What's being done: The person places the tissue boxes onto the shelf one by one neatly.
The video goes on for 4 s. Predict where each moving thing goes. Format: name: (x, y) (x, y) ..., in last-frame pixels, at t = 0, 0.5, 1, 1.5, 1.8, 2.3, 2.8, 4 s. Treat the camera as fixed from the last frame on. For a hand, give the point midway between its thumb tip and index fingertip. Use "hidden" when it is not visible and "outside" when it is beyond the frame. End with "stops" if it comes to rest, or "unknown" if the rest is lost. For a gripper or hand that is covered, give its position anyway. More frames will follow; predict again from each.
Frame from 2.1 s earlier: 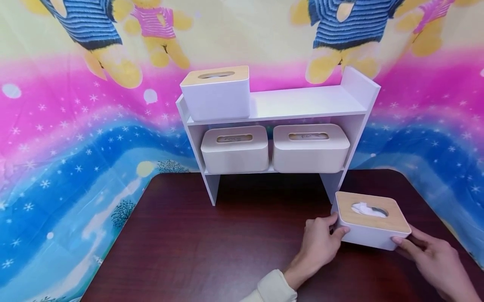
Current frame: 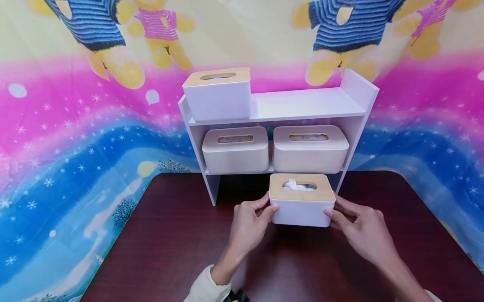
white tissue box with wooden lid: (302, 200) (305, 186) (311, 170) (318, 147) (319, 134) (321, 116) (321, 93) (316, 87)
left hand: (278, 198) (279, 185) (282, 168) (284, 145) (283, 130) (285, 113) (286, 93) (290, 84)
right hand: (331, 202) (338, 188) (347, 171) (356, 146) (357, 131) (363, 110) (358, 87) (353, 74)

